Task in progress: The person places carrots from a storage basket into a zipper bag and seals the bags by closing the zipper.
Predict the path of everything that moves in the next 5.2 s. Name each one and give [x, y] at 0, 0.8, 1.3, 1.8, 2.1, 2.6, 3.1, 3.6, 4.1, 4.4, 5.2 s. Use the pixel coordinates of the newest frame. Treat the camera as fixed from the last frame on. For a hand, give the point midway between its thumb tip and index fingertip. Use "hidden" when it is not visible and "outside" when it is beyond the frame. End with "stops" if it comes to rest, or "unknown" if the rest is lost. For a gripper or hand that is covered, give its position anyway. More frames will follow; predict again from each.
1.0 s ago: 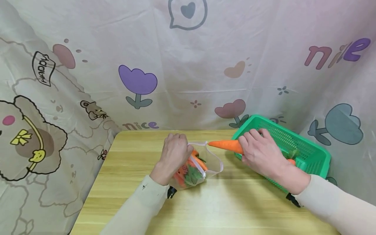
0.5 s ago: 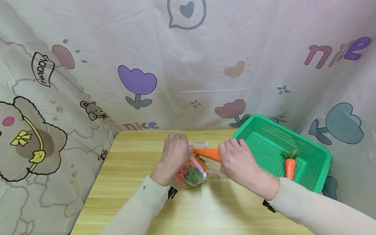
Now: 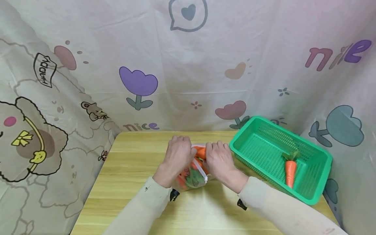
clear zipper bag: [193, 172] [191, 172] [190, 169] [192, 165] [194, 163] [193, 169] [198, 170] stops
orange carrot with green top: [200, 153] [194, 152] [191, 151] [193, 154] [194, 153] [192, 157] [198, 159] stops
left hand: [186, 152] [186, 151] [179, 147] [178, 148] [180, 148] [180, 153] [184, 154] stops
right hand: [205, 157] [195, 153] [204, 153] [212, 159] [207, 154] [205, 157] [218, 160] [220, 159] [220, 161] [221, 160] [271, 150]

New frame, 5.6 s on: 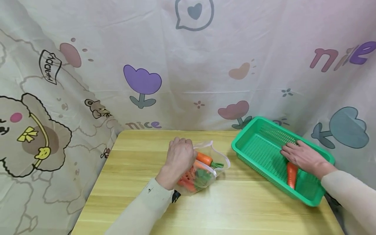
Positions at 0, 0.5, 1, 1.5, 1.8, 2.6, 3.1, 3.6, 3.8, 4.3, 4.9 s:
orange carrot with green top: [292, 175] [292, 176] [288, 171] [280, 156] [280, 157] [284, 148] [282, 132] [267, 128] [255, 135] [226, 157] [204, 157]
right hand: [289, 156] [289, 162] [292, 161] [291, 158] [290, 157] [293, 154] [293, 139] [277, 134] [265, 140] [235, 160] [205, 154]

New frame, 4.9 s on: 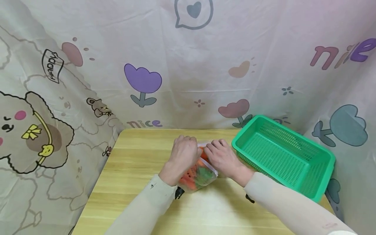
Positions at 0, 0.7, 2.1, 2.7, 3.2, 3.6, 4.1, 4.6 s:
clear zipper bag: [199, 170] [196, 167] [208, 161] [202, 163] [207, 157] [208, 162] [208, 165] [211, 165]
left hand: [192, 152] [186, 147] [187, 139] [187, 133] [176, 141] [175, 148] [175, 151] [176, 152]
right hand: [205, 152] [214, 150] [217, 141] [221, 156] [229, 151] [234, 152] [238, 150] [240, 149]

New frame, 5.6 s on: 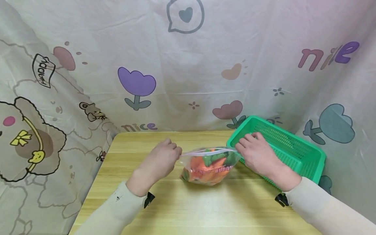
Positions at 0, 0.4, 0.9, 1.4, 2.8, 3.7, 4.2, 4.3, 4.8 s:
clear zipper bag: [209, 166] [209, 164] [208, 166] [208, 164] [207, 164] [206, 163] [205, 163] stops
left hand: [173, 157] [181, 157] [177, 157] [179, 155] [182, 156] [176, 155] [177, 154] [177, 153] [173, 154]
right hand: [239, 150] [234, 150] [236, 151] [232, 153] [229, 153] [233, 148] [230, 151] stops

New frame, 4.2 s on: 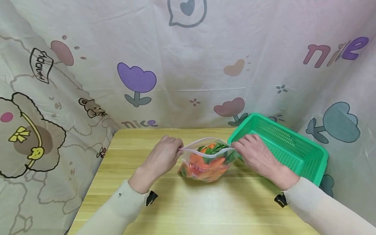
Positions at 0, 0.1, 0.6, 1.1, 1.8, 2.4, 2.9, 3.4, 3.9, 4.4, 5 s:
clear zipper bag: [206, 161] [207, 161] [204, 160] [206, 163] [207, 162] [209, 162] [205, 164] [205, 164] [203, 165] [202, 170] [200, 170]
left hand: [178, 152] [177, 151] [173, 153] [176, 150] [172, 152] [175, 149] [175, 153] [180, 150] [185, 150] [180, 152] [175, 154]
right hand: [231, 149] [232, 149] [232, 149] [237, 147] [241, 147] [239, 147] [229, 150] [229, 150] [215, 152] [216, 162] [221, 156]

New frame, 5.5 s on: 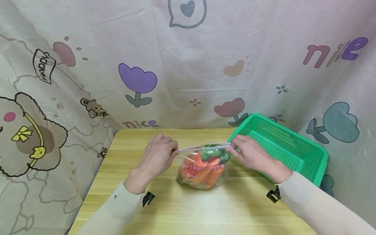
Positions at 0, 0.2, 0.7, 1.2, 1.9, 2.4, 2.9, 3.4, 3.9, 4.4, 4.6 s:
clear zipper bag: [203, 166] [201, 169] [204, 163] [203, 155] [202, 165] [205, 161] [203, 162] [206, 162] stops
left hand: [172, 154] [171, 154] [171, 154] [168, 151] [168, 151] [169, 148] [172, 146] [204, 146] [204, 149] [203, 150] [202, 151]
right hand: [227, 153] [228, 154] [228, 154] [228, 146] [232, 150] [233, 148] [231, 149] [230, 148] [236, 148] [236, 150] [232, 152]

